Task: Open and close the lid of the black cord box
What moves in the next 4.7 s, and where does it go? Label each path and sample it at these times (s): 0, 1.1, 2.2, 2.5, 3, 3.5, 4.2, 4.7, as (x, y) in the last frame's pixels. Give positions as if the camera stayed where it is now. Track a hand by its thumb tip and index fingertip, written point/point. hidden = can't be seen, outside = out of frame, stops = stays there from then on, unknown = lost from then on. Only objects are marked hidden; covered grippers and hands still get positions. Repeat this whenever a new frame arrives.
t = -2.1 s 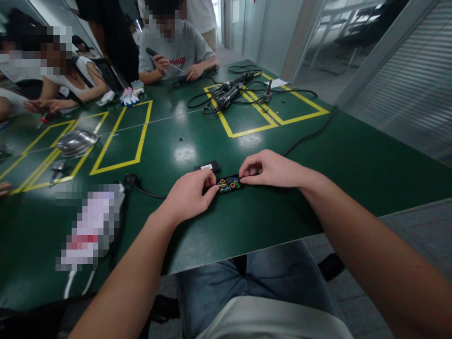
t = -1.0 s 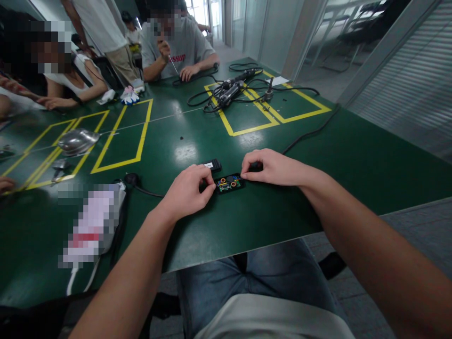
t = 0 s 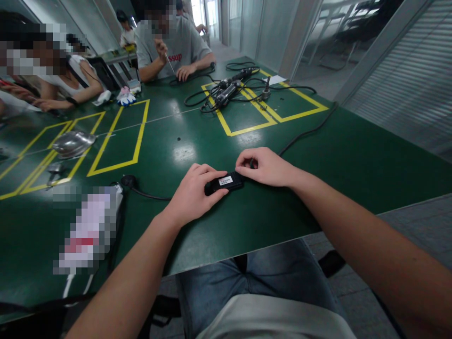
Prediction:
black box lid with white label: (225, 181) (226, 179) (209, 169) (209, 169) (209, 169) (210, 168) (228, 182) (227, 182)
left hand: (226, 190)/(228, 176) (226, 185)/(228, 175) (212, 188)/(213, 189) (211, 187)/(213, 189) (211, 187)/(213, 193) (208, 176)/(207, 160) (228, 191)/(230, 177) (228, 193)/(230, 177)
right hand: (235, 170)/(237, 174) (233, 170)/(237, 172) (240, 182)/(241, 181) (240, 181)/(242, 181) (241, 180)/(243, 183) (247, 178)/(238, 171) (237, 180)/(235, 177) (234, 182)/(234, 179)

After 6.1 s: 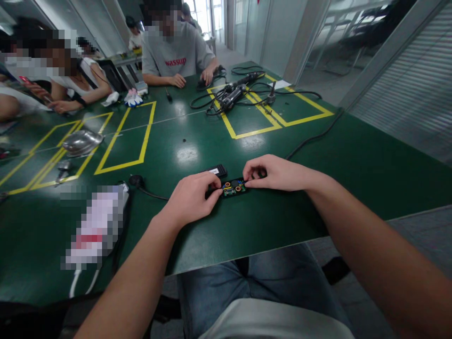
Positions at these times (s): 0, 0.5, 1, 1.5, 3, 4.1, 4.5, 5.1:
black box lid with white label: (215, 171) (215, 171) (215, 172) (224, 172) (233, 185) (233, 185) (224, 171) (215, 171)
left hand: (218, 192)/(217, 192) (216, 190)/(218, 192) (213, 179)/(215, 178) (221, 179)/(222, 167) (232, 194)/(234, 182) (230, 194)/(233, 174) (219, 180)/(217, 173) (214, 181)/(213, 181)
right hand: (243, 187)/(245, 184) (244, 184)/(245, 185) (245, 180)/(245, 182) (242, 168)/(242, 172) (238, 180)/(240, 183) (238, 180)/(238, 181) (241, 168)/(242, 179) (242, 186)/(245, 183)

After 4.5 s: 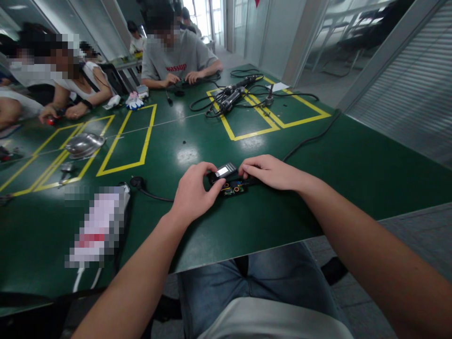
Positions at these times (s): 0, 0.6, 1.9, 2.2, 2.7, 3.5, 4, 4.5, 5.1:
black box lid with white label: (223, 172) (214, 172) (212, 171) (212, 171) (214, 171) (232, 184) (232, 185) (224, 178) (209, 167)
left hand: (218, 181)/(216, 174) (214, 182)/(213, 182) (214, 192)/(216, 194) (214, 191)/(216, 193) (210, 179)/(213, 180) (233, 192)/(235, 179) (231, 193)/(233, 180) (224, 186)/(226, 175) (204, 173)/(205, 171)
right hand: (240, 169)/(241, 180) (241, 187)/(243, 184) (243, 187)/(244, 186) (243, 185)/(245, 186) (242, 185)/(244, 187) (249, 175)/(238, 169) (238, 174)/(237, 180) (230, 185)/(229, 177) (236, 179)/(235, 178)

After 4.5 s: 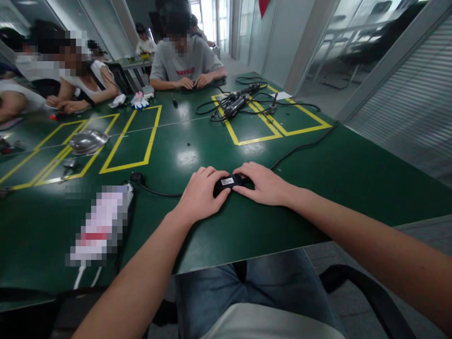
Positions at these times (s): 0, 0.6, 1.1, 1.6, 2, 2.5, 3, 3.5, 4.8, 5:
black box lid with white label: (227, 182) (213, 169) (212, 171) (212, 171) (212, 171) (213, 170) (223, 172) (228, 183) stops
left hand: (227, 189)/(229, 179) (207, 175)/(209, 173) (215, 188)/(214, 190) (212, 188)/(213, 191) (211, 188)/(213, 193) (205, 180)/(212, 177) (219, 179)/(219, 167) (226, 191)/(227, 180) stops
right hand: (232, 189)/(231, 181) (239, 183)/(238, 182) (240, 183)/(240, 184) (243, 181)/(241, 184) (242, 182)/(241, 185) (242, 182)/(241, 185) (251, 181)/(239, 171) (238, 188)/(235, 181) stops

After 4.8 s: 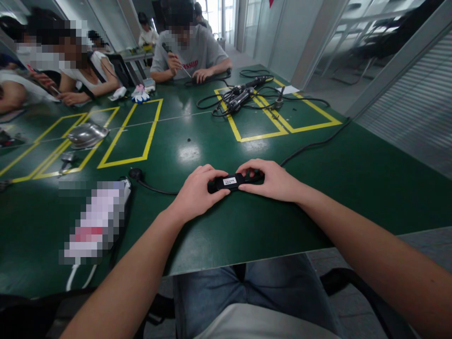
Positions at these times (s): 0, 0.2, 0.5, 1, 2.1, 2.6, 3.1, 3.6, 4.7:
black box lid with white label: (230, 182) (230, 182) (229, 177) (214, 169) (215, 169) (215, 169) (221, 168) (230, 184) (231, 184)
left hand: (227, 191)/(228, 179) (227, 191)/(228, 179) (224, 181)/(224, 171) (209, 175)/(208, 171) (213, 186)/(214, 190) (213, 185)/(214, 190) (216, 177)/(217, 165) (227, 192)/(229, 181) (226, 193)/(229, 181)
right hand: (238, 188)/(235, 178) (239, 188)/(236, 178) (252, 185)/(237, 174) (244, 184)/(243, 182) (244, 181)/(244, 184) (244, 181)/(245, 185) (254, 180)/(248, 176) (242, 181)/(240, 179) (241, 182)/(241, 181)

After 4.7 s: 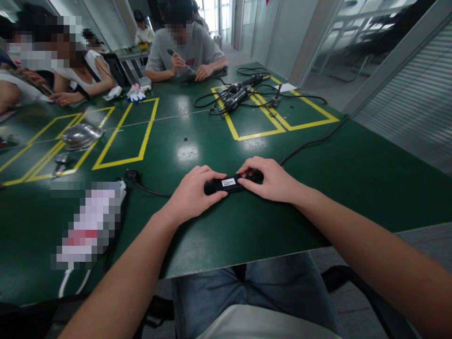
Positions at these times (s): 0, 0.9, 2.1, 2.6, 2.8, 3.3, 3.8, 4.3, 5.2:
black box lid with white label: (228, 184) (228, 184) (212, 169) (212, 169) (212, 169) (209, 169) (229, 183) stops
left hand: (223, 193)/(226, 180) (224, 193)/(227, 181) (213, 187)/(213, 186) (211, 186)/(213, 190) (210, 188)/(211, 191) (207, 176)/(208, 164) (226, 192)/(231, 180) (226, 193)/(230, 179) (222, 186)/(225, 172)
right hand: (238, 182)/(238, 180) (239, 181)/(239, 180) (241, 183)/(242, 185) (243, 180)/(242, 183) (243, 181)/(245, 184) (247, 177)/(242, 175) (247, 177)/(240, 174) (239, 181)/(238, 179) (240, 181)/(238, 177)

